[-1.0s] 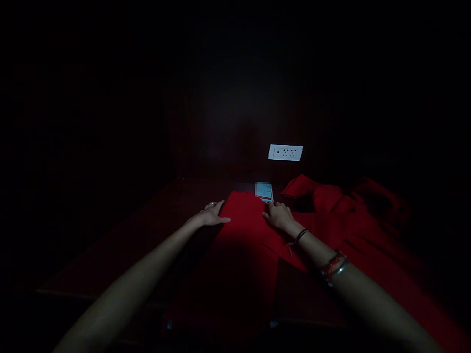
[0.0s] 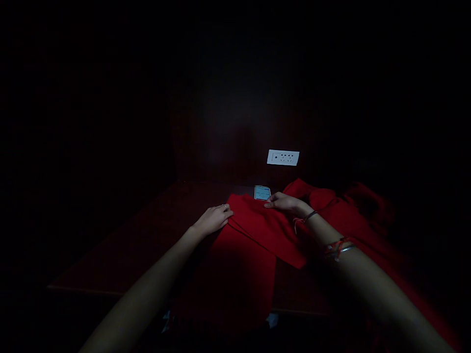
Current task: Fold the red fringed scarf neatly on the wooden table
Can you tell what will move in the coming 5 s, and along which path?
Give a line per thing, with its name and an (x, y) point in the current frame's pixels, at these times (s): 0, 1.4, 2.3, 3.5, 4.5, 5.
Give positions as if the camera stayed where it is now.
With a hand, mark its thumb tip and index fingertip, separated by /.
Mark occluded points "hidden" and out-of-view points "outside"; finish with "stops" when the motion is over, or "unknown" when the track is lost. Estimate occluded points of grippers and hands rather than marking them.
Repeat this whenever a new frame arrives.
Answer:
red fringed scarf: (247, 238) (247, 234) (241, 222) (232, 233) (230, 234) (230, 236)
left hand: (229, 220)/(235, 217) (238, 232)/(236, 216) (229, 226)/(229, 210) (224, 226)/(219, 209) (225, 220)/(221, 207) (229, 224)/(224, 210)

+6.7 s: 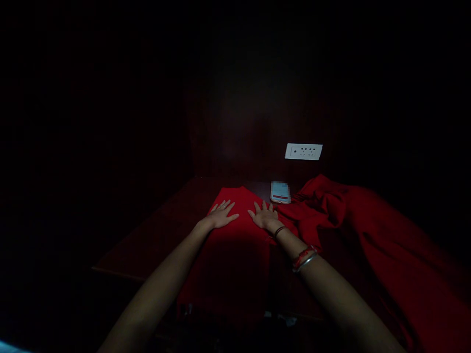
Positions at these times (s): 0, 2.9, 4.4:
red fringed scarf: (243, 231) (247, 233) (232, 228)
left hand: (238, 214)/(234, 202) (234, 230)/(230, 203) (221, 214)/(217, 203)
right hand: (248, 210)/(255, 202) (271, 208)/(273, 206) (287, 214)/(284, 207)

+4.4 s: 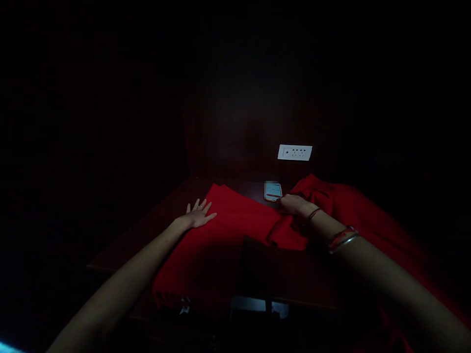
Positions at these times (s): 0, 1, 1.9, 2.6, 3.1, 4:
left hand: (218, 212)/(213, 202) (224, 212)/(222, 203) (226, 215)/(227, 207) (202, 220)/(198, 204) (199, 220)/(205, 210) unknown
right hand: (280, 211)/(277, 205) (251, 229)/(249, 213) (247, 223)/(246, 224) (255, 214)/(254, 217) (251, 239)/(243, 227) (260, 244)/(250, 229)

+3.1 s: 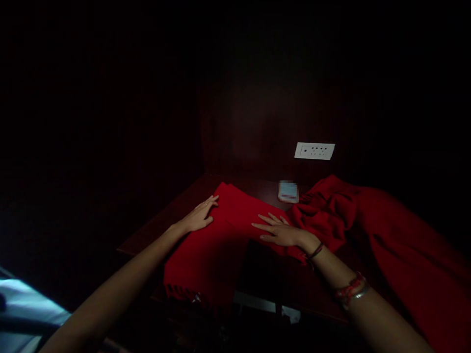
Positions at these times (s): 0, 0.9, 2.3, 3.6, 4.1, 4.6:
right hand: (262, 239)/(254, 226) (271, 245)/(261, 229) (244, 219)/(243, 209) (256, 205)/(256, 199) (251, 203)/(257, 193) (248, 205)/(248, 200)

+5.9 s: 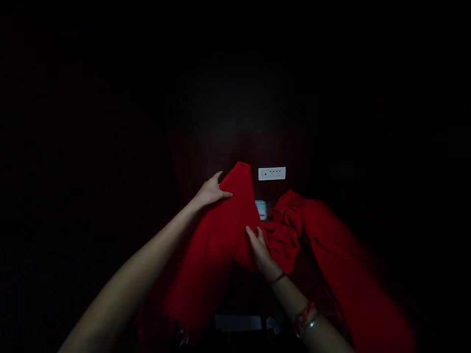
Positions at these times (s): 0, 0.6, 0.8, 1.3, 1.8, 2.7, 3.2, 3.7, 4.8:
red fringed scarf: (221, 235) (228, 234) (229, 233) (231, 228) (312, 260) (290, 230) (219, 203) (219, 251) (229, 245)
left hand: (232, 195)/(222, 171) (241, 182)/(233, 158) (239, 184)/(233, 159) (229, 182)/(219, 162) unknown

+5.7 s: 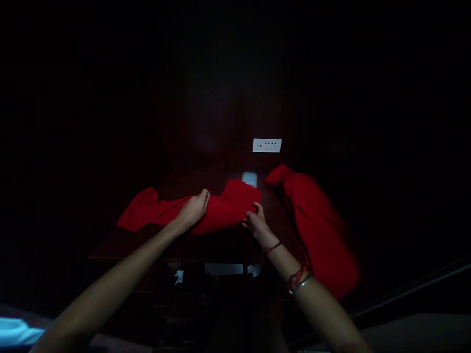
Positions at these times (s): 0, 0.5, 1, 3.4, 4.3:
red fringed scarf: (217, 211) (223, 215) (226, 216) (234, 210) (237, 222)
left hand: (209, 198)/(210, 197) (232, 233)/(232, 227) (219, 217)/(216, 215) (138, 198)/(138, 179) (230, 218)/(233, 210)
right hand: (247, 212)/(254, 201) (262, 234)/(262, 210) (267, 244)/(259, 223) unknown

